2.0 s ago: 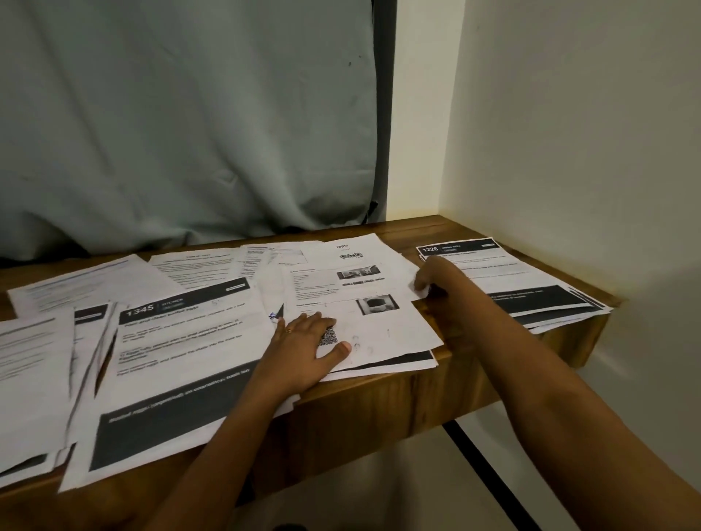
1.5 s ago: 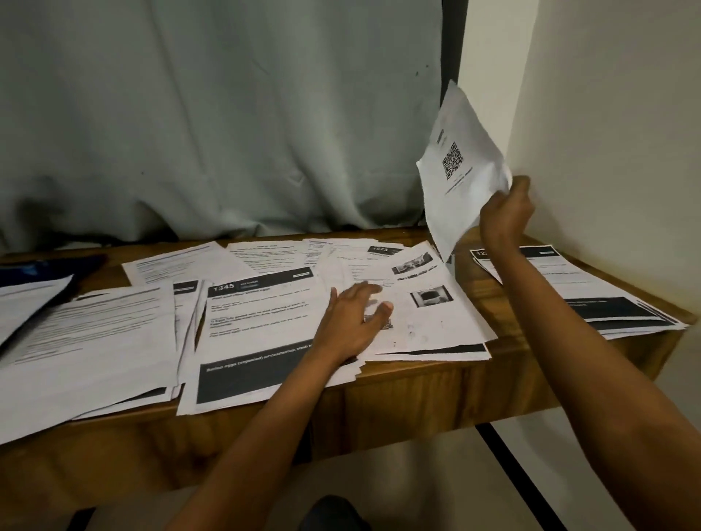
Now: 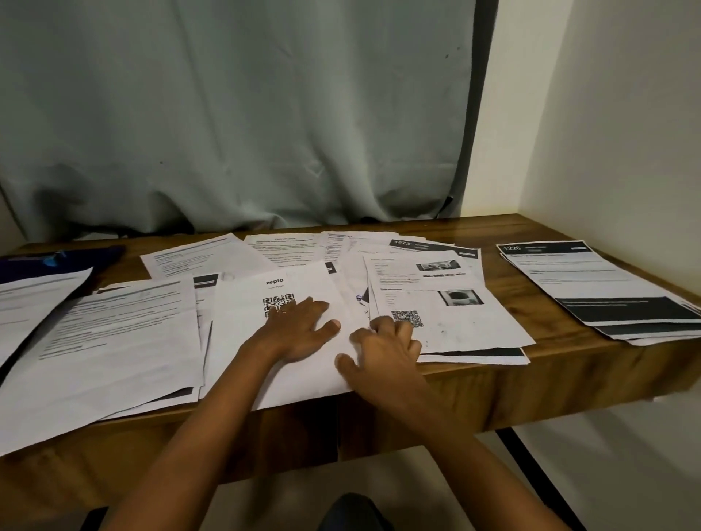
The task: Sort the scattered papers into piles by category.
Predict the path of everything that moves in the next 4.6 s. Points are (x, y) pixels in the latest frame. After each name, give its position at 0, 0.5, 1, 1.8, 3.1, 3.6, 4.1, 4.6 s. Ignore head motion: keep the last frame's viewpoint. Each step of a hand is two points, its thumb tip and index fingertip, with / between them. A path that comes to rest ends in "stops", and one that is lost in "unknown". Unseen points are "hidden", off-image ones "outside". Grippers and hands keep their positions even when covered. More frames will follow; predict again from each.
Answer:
1573 sheet with dark bands: (429, 255) (429, 255) (439, 236) (454, 233) (467, 176) (288, 261) (198, 314) (153, 303)
left hand: (337, 321)/(326, 303) (386, 322)/(382, 298) (384, 324)/(383, 299) (384, 326)/(383, 300) (316, 307)/(314, 270) (135, 368)/(131, 345) (142, 366)/(146, 339) outside
right hand: (339, 347)/(352, 334) (482, 276)/(483, 273) (464, 269)/(480, 264) (474, 260)/(491, 264) (518, 190)/(522, 193) (383, 232)/(388, 227) (309, 261)/(316, 253) (268, 260)/(279, 247)

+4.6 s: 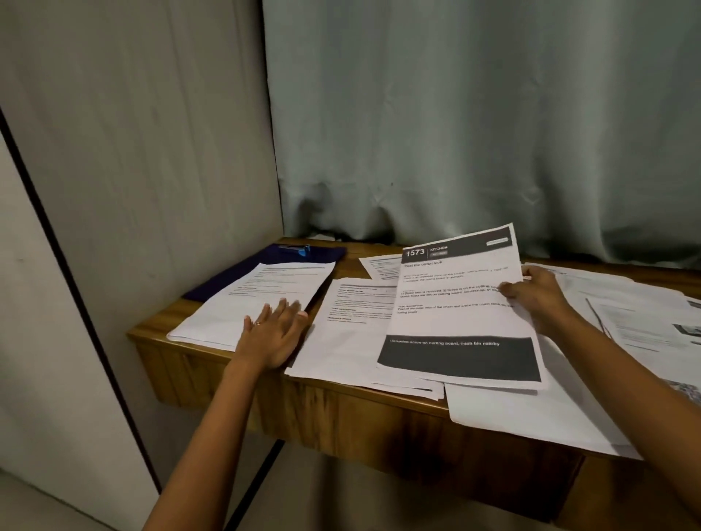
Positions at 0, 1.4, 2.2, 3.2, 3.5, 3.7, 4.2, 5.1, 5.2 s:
1573 sheet with dark bands: (460, 307) (444, 316) (662, 313) outside outside outside outside stops
left hand: (304, 314)/(297, 299) (310, 317)/(300, 297) (519, 332)/(494, 310) outside outside outside outside (667, 364)/(645, 346) (670, 363)/(646, 345)
right hand: (497, 284)/(506, 273) (461, 301)/(465, 288) (600, 308)/(602, 310) outside outside outside outside outside outside

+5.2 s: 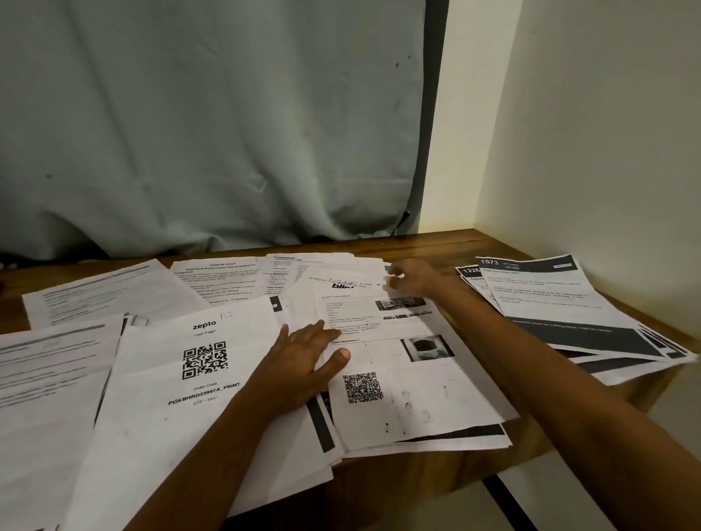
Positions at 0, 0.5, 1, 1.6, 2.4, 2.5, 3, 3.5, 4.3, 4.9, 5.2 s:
blinkit sheet with handwriting: (334, 296) (335, 298) (337, 298) (354, 232) (293, 163) (267, 205) (196, 342) (138, 334) outside outside outside
left hand: (344, 349)/(341, 326) (347, 355)/(341, 326) (351, 355)/(342, 325) (350, 357)/(343, 327) (109, 261)/(103, 247) (61, 264)/(126, 259) (96, 395)/(105, 382) outside outside outside outside
right hand: (387, 284)/(389, 275) (372, 289)/(380, 284) (371, 270)/(379, 268) (408, 168)/(406, 172) (391, 84)/(399, 82) (359, 115)/(369, 109) (265, 274)/(262, 280) (200, 325)/(196, 307) outside outside outside

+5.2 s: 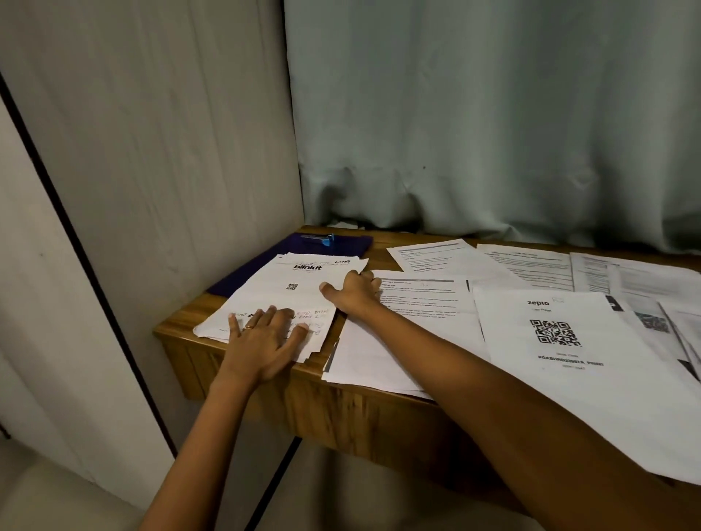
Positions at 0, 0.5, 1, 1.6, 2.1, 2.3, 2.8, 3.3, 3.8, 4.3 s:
white sheet with short text block: (449, 264) (449, 264) (447, 261) (448, 243) (472, 136) (430, 164) (308, 284) (285, 296) (278, 285) (278, 285)
left hand: (303, 325)/(293, 307) (427, 294)/(412, 276) (482, 323)/(467, 304) (484, 324)/(467, 305) (461, 279)/(446, 270) (397, 243)/(376, 225) (303, 302)/(281, 271) (287, 324)/(284, 310) (370, 284)/(360, 265) (568, 330)/(547, 309)
right hand: (323, 281)/(348, 279) (447, 262)/(467, 257) (498, 282)/(519, 274) (506, 246)/(510, 240) (528, 160)/(531, 160) (480, 197)/(482, 195) (349, 295)/(371, 272) (314, 315)/(330, 311) (411, 271)/(421, 269) (605, 293)/(610, 290)

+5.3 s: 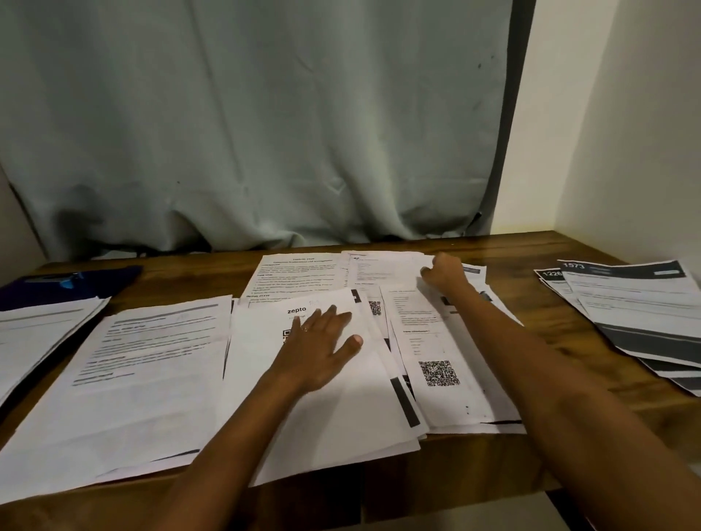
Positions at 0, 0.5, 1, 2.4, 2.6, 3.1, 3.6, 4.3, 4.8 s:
form with QR code and one photo: (400, 276) (396, 275) (398, 277) (498, 265) (547, 285) (656, 305) (645, 325) (620, 247) (504, 266)
left hand: (358, 335)/(350, 311) (357, 339)/(349, 317) (355, 341)/(349, 319) (400, 333)/(382, 306) (491, 343)/(471, 297) (591, 364)/(567, 331) (573, 375)/(554, 346) (474, 349)/(449, 312) (337, 369)/(325, 342)
right hand: (421, 269)/(430, 270) (420, 278)/(438, 272) (423, 275)/(437, 269) (563, 258)/(567, 254) (604, 267)/(604, 263) outside (678, 315)/outside (666, 237)/(672, 239) (541, 248)/(541, 251)

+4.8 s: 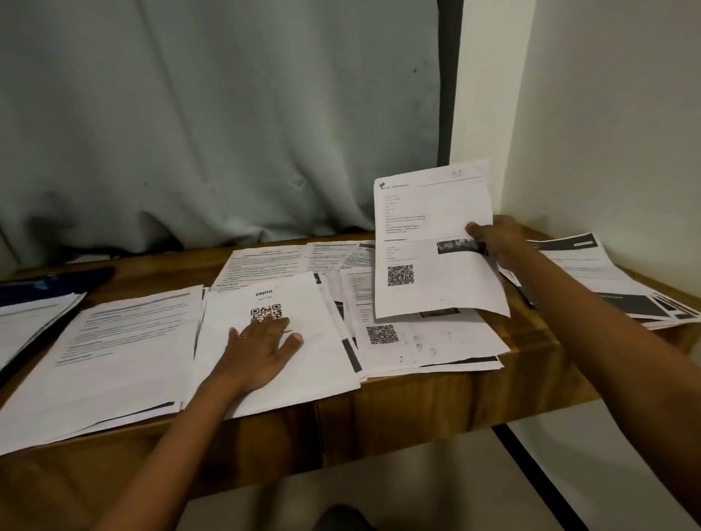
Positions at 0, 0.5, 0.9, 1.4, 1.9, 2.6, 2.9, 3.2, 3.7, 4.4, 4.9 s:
form with QR code and one photo: (436, 241) (308, 304) (276, 346) (270, 332) stops
Mirror Cleaning sheet: (359, 258) (359, 258) (359, 258) (359, 258) (386, 263) (384, 241) (390, 220) (421, 141) (404, 206) (330, 378) (337, 386)
left hand: (296, 335)/(288, 316) (223, 270)/(225, 268) (280, 299)/(270, 295) (353, 306)/(345, 288) (356, 314)/(347, 293) (354, 313)/(347, 293) (356, 313)/(347, 294) (356, 313)/(346, 295) (338, 286)/(321, 266) (308, 325)/(295, 311) (307, 336)/(296, 320)
right hand: (467, 225)/(469, 228) (349, 275)/(355, 269) (310, 323)/(330, 303) (418, 256)/(429, 261) (419, 262)/(433, 259) (423, 237)/(428, 239) (437, 207)/(442, 210) (482, 144)/(482, 146) (464, 158)/(466, 158) (383, 297)/(389, 298) (351, 336)/(356, 332)

